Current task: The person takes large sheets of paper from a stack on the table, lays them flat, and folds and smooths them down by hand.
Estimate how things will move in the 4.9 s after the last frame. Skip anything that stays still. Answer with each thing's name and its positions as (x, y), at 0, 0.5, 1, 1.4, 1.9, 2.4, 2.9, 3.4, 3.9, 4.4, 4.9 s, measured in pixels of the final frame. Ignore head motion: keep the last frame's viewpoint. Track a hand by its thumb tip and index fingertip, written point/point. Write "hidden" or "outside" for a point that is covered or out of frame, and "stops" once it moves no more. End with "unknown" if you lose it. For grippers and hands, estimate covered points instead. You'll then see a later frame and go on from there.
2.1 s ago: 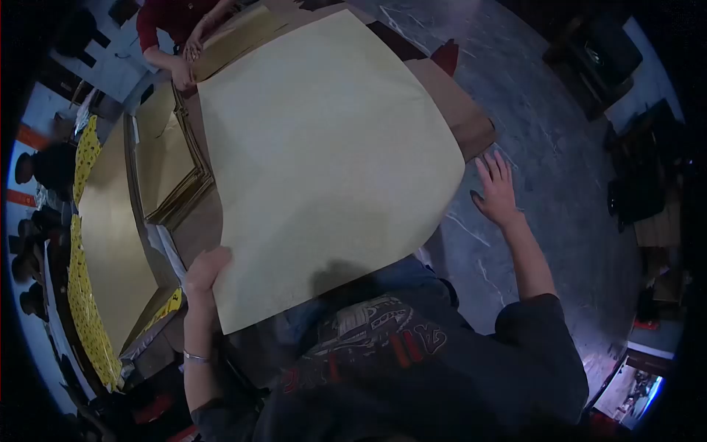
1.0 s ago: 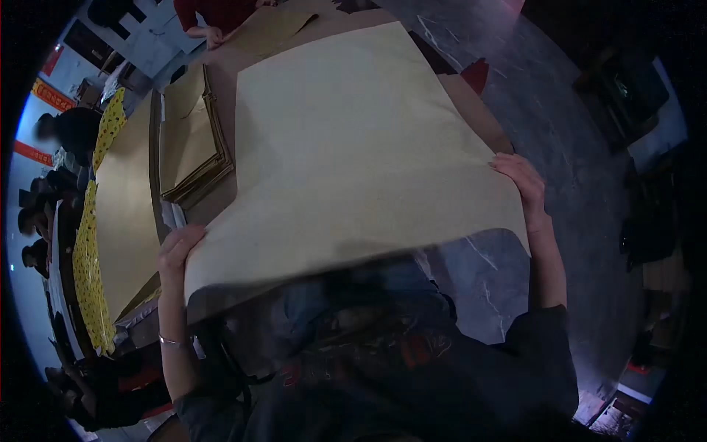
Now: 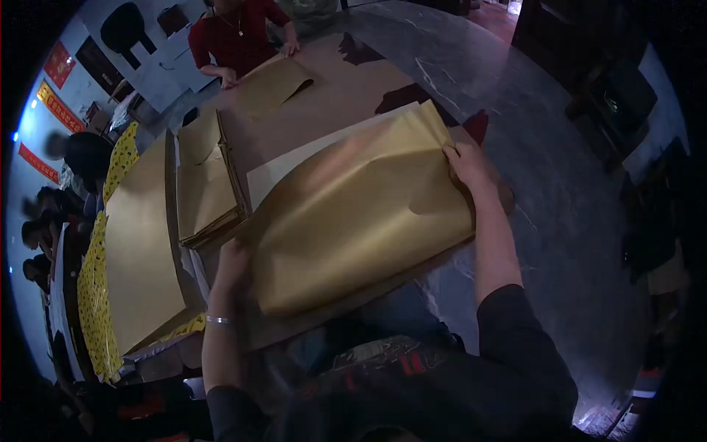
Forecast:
large gold paper sheet: (356, 210) (354, 199) (344, 196) (343, 197) (343, 197) (342, 197) (342, 197) (346, 192) stops
left hand: (253, 244)/(257, 246) (256, 215)/(253, 220) (253, 223)/(252, 219) (256, 219)/(252, 212) stops
right hand: (448, 147)/(454, 148) (445, 139)/(451, 143) (434, 130)/(441, 133) stops

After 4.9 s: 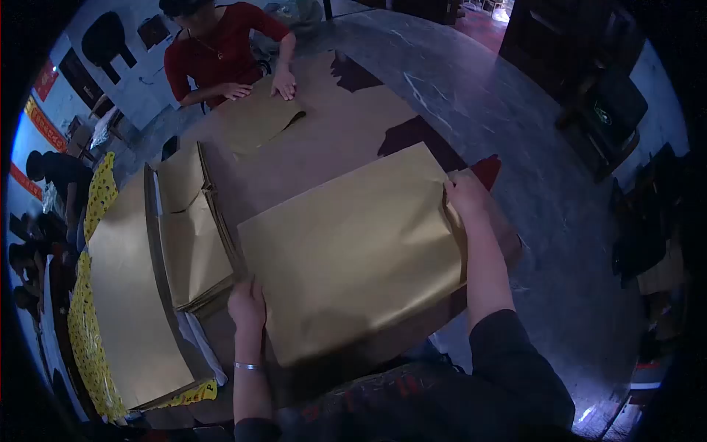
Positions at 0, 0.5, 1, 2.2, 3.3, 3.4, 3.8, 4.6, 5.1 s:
right hand: (448, 180)/(450, 179) (447, 180)/(451, 179) (449, 177)/(452, 174) (448, 179)/(454, 177) (442, 178)/(448, 175) (447, 178)/(454, 176) (447, 179)/(453, 175) (417, 187)/(424, 177) (348, 231)/(349, 211)

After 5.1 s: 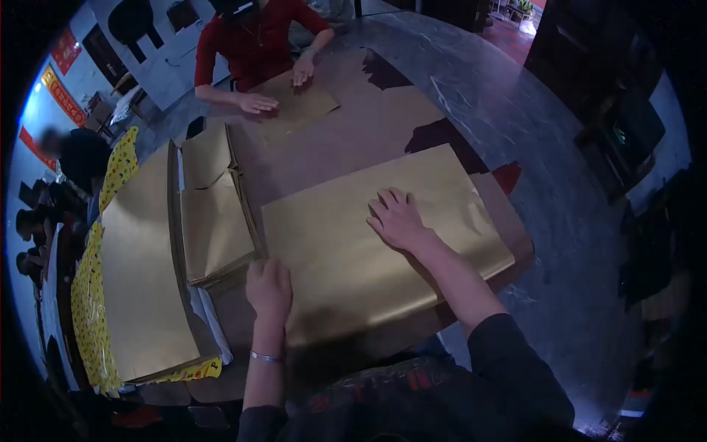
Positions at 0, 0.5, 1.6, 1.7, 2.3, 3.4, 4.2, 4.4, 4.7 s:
left hand: (284, 269)/(278, 260) (362, 283)/(356, 257) (357, 218)/(342, 194) (347, 217)/(332, 194) (346, 214)/(331, 192) (348, 214)/(331, 192) (347, 215)/(331, 192) (348, 217)/(331, 193) (407, 266)/(414, 242)
right hand: (371, 221)/(374, 202) (366, 205)/(370, 187) (414, 176)/(422, 157) (426, 173)/(437, 155) (402, 249)/(416, 221) (427, 232)/(449, 213) (409, 213)/(419, 187) (399, 198)/(404, 176) (403, 197)/(407, 174)

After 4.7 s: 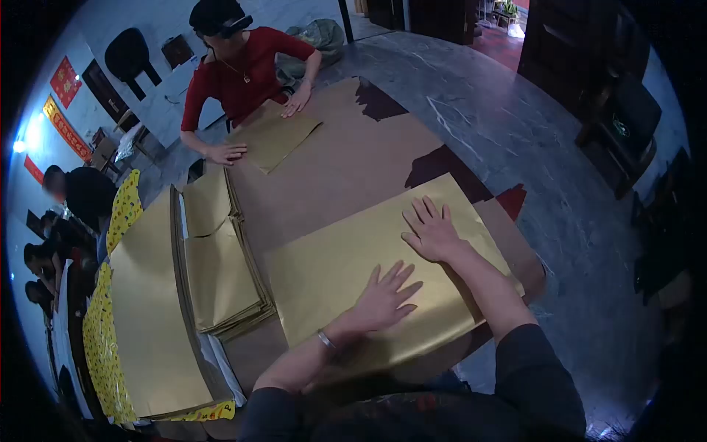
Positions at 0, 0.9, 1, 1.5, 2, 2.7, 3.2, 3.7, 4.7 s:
large gold paper sheet: (389, 276) (391, 277) (390, 280) (389, 287) (392, 297) (396, 295) (389, 303) (383, 321) (316, 264)
left hand: (413, 308)/(419, 283) (452, 354)/(465, 322) (443, 358)/(454, 326) (339, 385)/(330, 360) (328, 381)/(315, 358) (328, 383)/(313, 358) (322, 405)/(328, 392) (285, 375)/(274, 362) (203, 277)/(199, 246)
right hand: (405, 236)/(409, 210) (405, 236)/(408, 211) (405, 236)/(408, 211) (404, 238)/(407, 213) (320, 370)/(321, 339) (494, 286)/(508, 263) (493, 290)/(507, 264) (356, 360)/(361, 356) (622, 286)/(624, 259)

